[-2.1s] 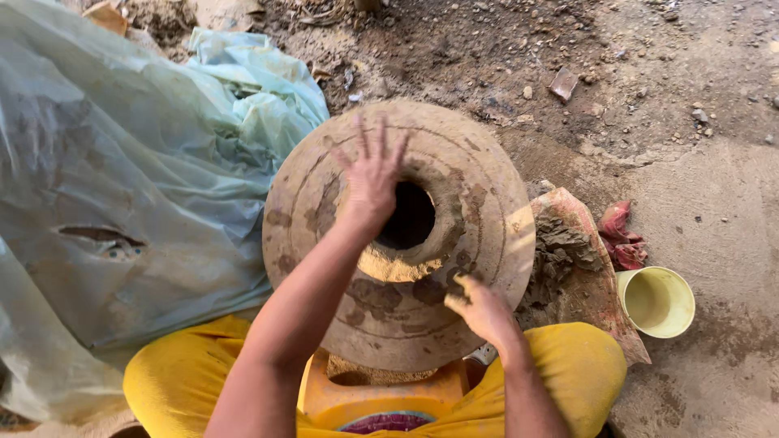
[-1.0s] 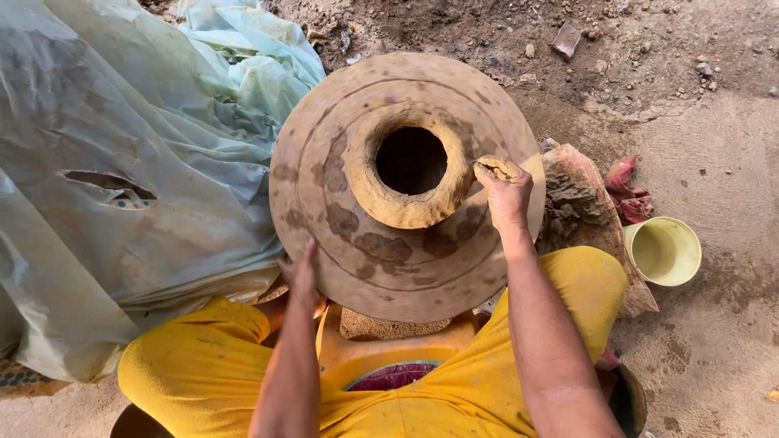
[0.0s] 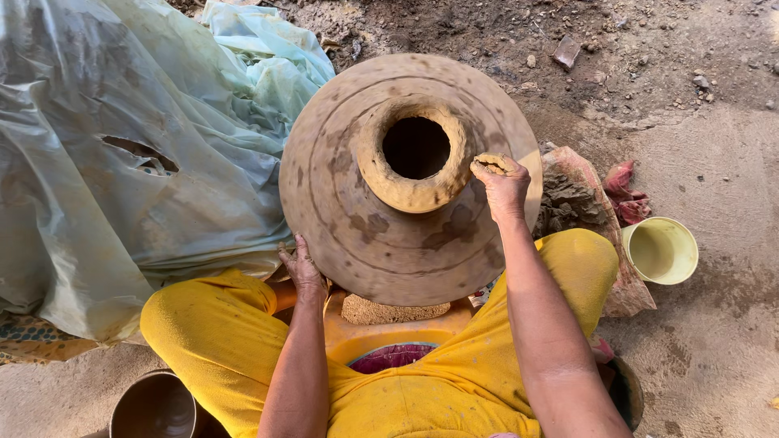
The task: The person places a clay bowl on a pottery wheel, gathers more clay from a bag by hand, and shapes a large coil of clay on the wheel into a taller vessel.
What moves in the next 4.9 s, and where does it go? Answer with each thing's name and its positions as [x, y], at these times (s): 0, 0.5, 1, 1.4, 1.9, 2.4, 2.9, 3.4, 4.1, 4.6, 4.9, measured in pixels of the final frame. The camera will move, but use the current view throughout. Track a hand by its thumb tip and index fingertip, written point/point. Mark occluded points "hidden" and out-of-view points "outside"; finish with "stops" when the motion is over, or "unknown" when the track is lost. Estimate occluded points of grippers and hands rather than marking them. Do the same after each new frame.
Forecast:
round pottery wheel: [410, 180] [412, 176] [408, 172] [407, 176] [372, 171] [364, 175] [378, 169] [397, 173] [412, 208] [417, 195] [414, 202]
clay vessel: [415, 155] [417, 149] [411, 146] [405, 150] [361, 152] [348, 159] [359, 153] [387, 151] [422, 187] [403, 155] [410, 166]
small lump of clay: [494, 164] [495, 164] [482, 174] [505, 193] outside [643, 308] hidden hidden hidden hidden hidden
left hand: [298, 235]/[283, 239] [301, 234]/[283, 239] [301, 233]/[283, 238] [290, 232]/[273, 239] [258, 234]/[240, 233] [263, 243]/[244, 237] [273, 240]/[247, 226] [293, 243]/[251, 226] [289, 160]/[263, 154] [309, 216]/[284, 229] [403, 310]/[404, 318]
right hand: [474, 166]/[480, 156] [473, 167]/[479, 157] [463, 175]/[467, 168] [487, 199]/[489, 187] outside [633, 297]/[642, 295] [546, 367]/[555, 366] [544, 354]/[552, 349] [537, 214]/[532, 187] [383, 145]/[372, 102] [429, 142]/[444, 99]

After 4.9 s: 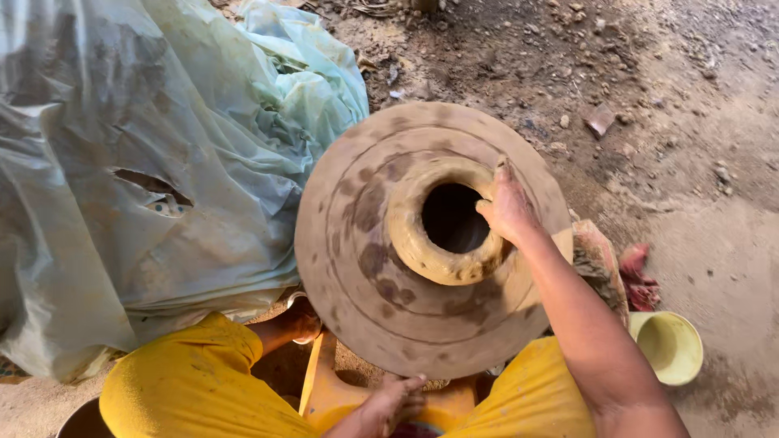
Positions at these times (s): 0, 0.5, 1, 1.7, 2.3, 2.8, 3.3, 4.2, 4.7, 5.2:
left hand: [415, 368]/[412, 371] [457, 399]/[452, 410] [309, 197]/[278, 182] [319, 200]/[293, 187] [337, 315]/[304, 308] [329, 317]/[304, 313] [327, 316]/[305, 311] [331, 248]/[291, 242] [306, 236]/[272, 232] [334, 283]/[286, 282]
right hand: [477, 203]/[501, 161] [479, 203]/[505, 165] [477, 205]/[504, 165] [482, 205]/[508, 157] [487, 192]/[504, 144] [498, 201]/[504, 134] [495, 198]/[505, 135] [496, 201]/[508, 140] [494, 202]/[506, 143] [497, 196]/[503, 139]

